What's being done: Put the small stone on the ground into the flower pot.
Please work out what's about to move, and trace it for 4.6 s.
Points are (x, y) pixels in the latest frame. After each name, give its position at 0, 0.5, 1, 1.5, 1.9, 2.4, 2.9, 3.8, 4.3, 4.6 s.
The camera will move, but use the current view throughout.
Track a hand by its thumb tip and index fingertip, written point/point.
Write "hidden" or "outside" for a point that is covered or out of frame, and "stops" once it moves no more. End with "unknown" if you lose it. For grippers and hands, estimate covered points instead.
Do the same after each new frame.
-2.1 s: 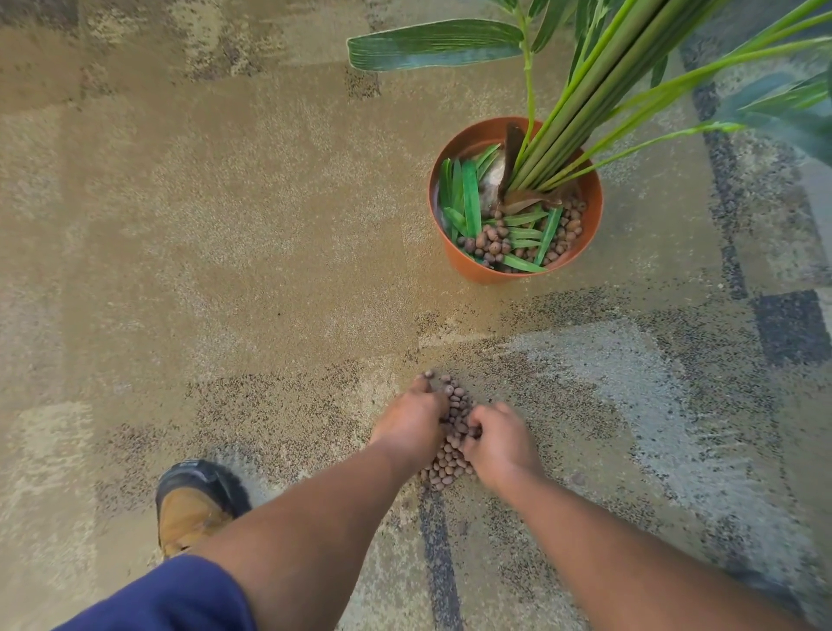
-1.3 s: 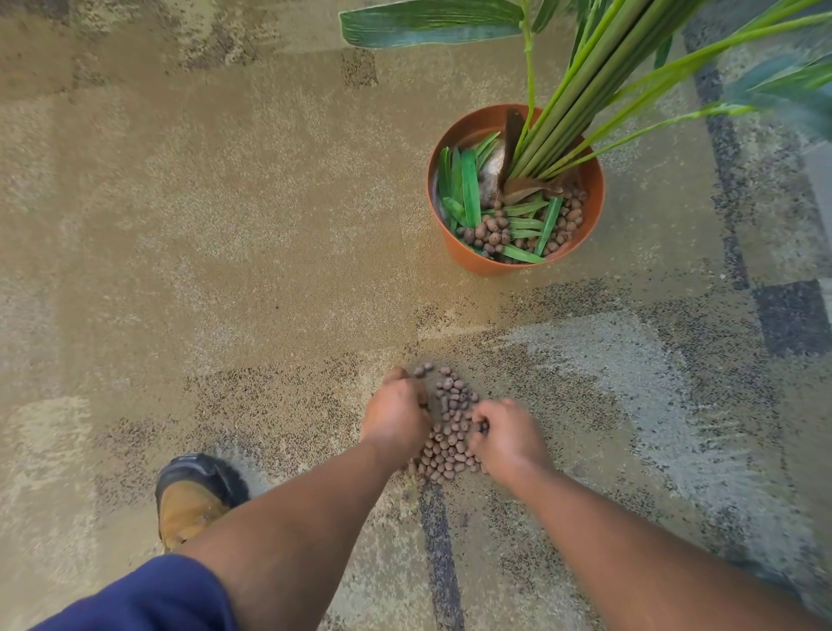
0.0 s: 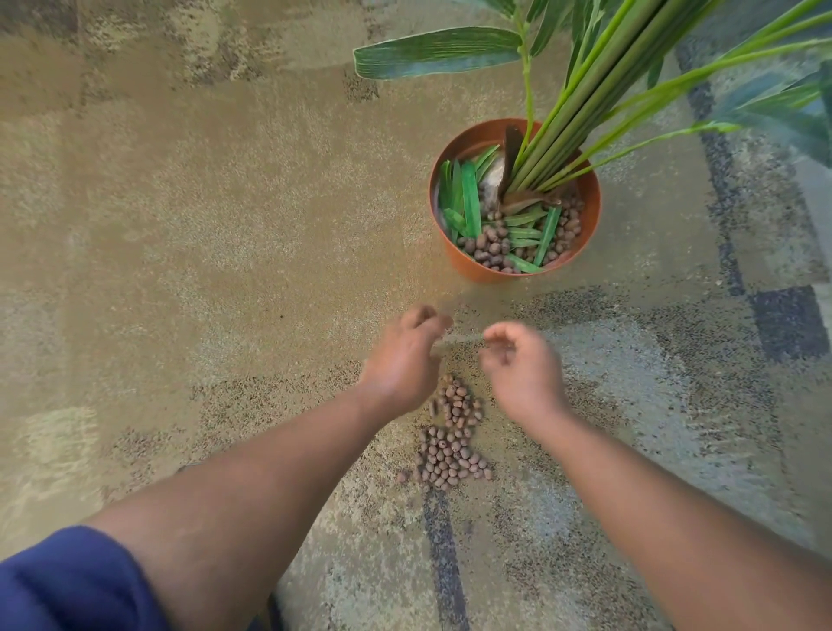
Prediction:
handful of brown clay pebbles: (458, 402) (449, 394) (465, 364) (500, 243) (493, 241) hidden hidden hidden hidden hidden
handful of brown clay pebbles: (446, 445) (446, 445) (446, 445) (446, 445) (446, 445) (457, 443) (456, 417) (496, 229) (496, 236) (494, 236)
left hand: (430, 360)/(450, 327) (423, 413)/(443, 386) (460, 350)/(465, 349) (482, 243)/(486, 229) (444, 357)/(448, 327) (435, 449)/(441, 418) (439, 424)/(452, 423) (493, 236)/(491, 230) (478, 241)/(471, 204) (482, 246)/(472, 210)
right hand: (480, 362)/(478, 338) (469, 416)/(461, 400) (469, 369)/(465, 361) (509, 252)/(513, 231) (486, 353)/(480, 344) (470, 457)/(474, 436) (461, 425)/(461, 413) (502, 248)/(513, 238) (506, 239)/(516, 227) (507, 254)/(511, 234)

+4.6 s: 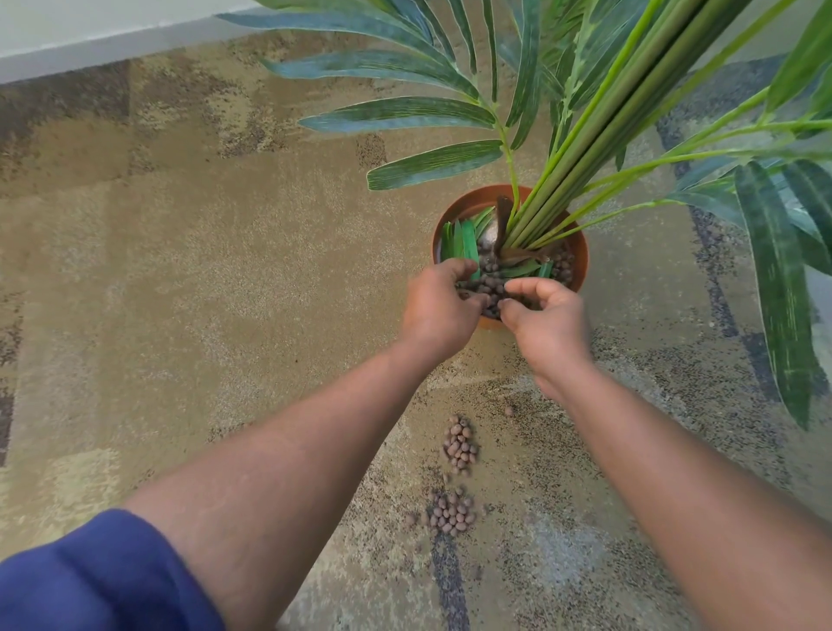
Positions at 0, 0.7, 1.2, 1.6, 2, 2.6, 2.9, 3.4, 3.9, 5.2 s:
handful of brown clay pebbles: (459, 444) (459, 444) (461, 438) (457, 429) (453, 403) (499, 270) (496, 285) (496, 288) hidden hidden
left hand: (481, 297)/(471, 264) (435, 449)/(444, 420) (451, 449)/(463, 436) (454, 438)/(455, 430) (452, 405)/(452, 397) (491, 277)/(497, 267) (477, 284)/(484, 272) (445, 440)/(451, 395) (452, 458)/(469, 435) (443, 484)/(454, 485)
right hand: (504, 304)/(506, 287) (473, 442)/(474, 403) (468, 450)/(460, 439) (463, 443)/(462, 430) (458, 409)/(458, 397) (499, 283)/(506, 268) (507, 299)/(509, 275) (494, 435)/(499, 388) (478, 450)/(470, 431) (462, 487)/(457, 503)

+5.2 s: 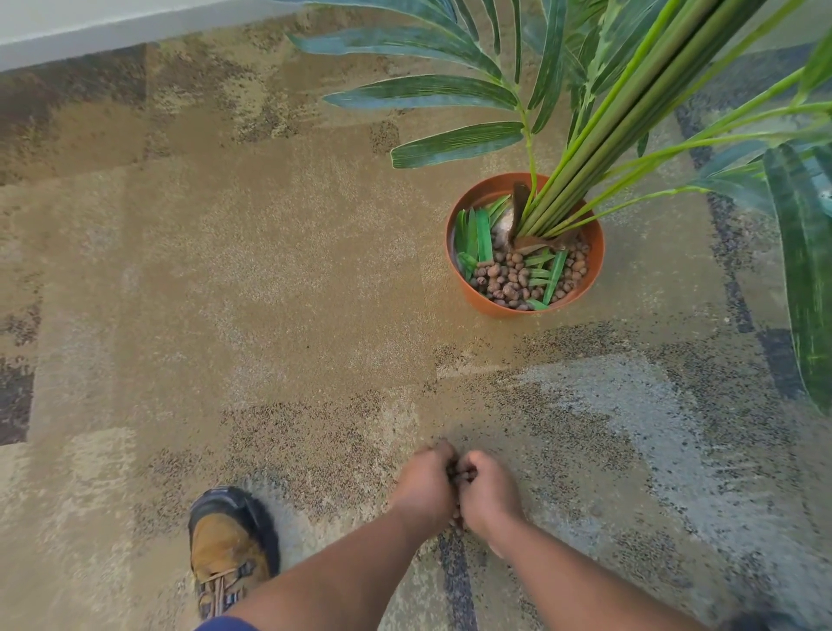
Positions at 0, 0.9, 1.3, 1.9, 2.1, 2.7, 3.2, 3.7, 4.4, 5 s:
handful of brown clay pebbles: (460, 476) (493, 272) (508, 274) (507, 274) hidden hidden hidden hidden hidden hidden
handful of brown clay pebbles: (455, 507) (455, 507) (455, 507) (455, 507) (455, 507) (459, 467) (460, 463) (458, 450) (454, 416) (510, 276)
left hand: (450, 471)/(462, 472) (500, 296)/(503, 270) (491, 284)/(505, 263) (409, 487)/(397, 484) (421, 574)/(400, 586) (431, 466)/(439, 464) (432, 499)/(449, 490) (441, 466)/(446, 440) (453, 416)/(461, 411) (488, 277)/(507, 255)
right hand: (470, 475)/(465, 490) (504, 288)/(508, 271) (522, 287)/(518, 264) (481, 502)/(498, 486) (473, 571)/(480, 551) (479, 478)/(469, 484) (482, 512)/(466, 511) (471, 471)/(471, 448) (467, 417)/(463, 405) (534, 286)/(528, 261)

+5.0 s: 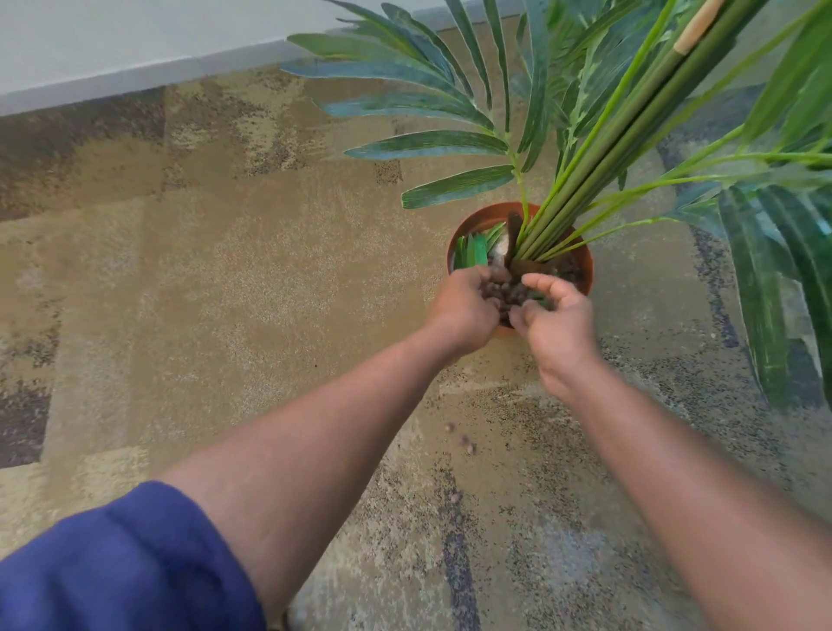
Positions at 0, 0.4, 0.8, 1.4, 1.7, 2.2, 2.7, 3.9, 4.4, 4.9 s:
few brown clay pebbles: (465, 444) (465, 444) (461, 458) (456, 483) (453, 476) (504, 300) hidden hidden hidden hidden
left hand: (486, 299)/(504, 279) (436, 423)/(451, 395) (440, 481)/(462, 452) (448, 491)/(461, 485) (452, 481)/(452, 479) (498, 303)/(506, 292) (456, 429)/(459, 406) (435, 491)/(460, 460) (414, 474)/(430, 471) (412, 474)/(421, 474)
right hand: (529, 307)/(523, 284) (497, 448)/(487, 428) (467, 481)/(450, 459) (462, 498)/(452, 485) (460, 491)/(450, 482) (508, 308)/(506, 290) (501, 434)/(492, 411) (590, 511)/(592, 500) (554, 524)/(555, 530) (477, 489)/(475, 487)

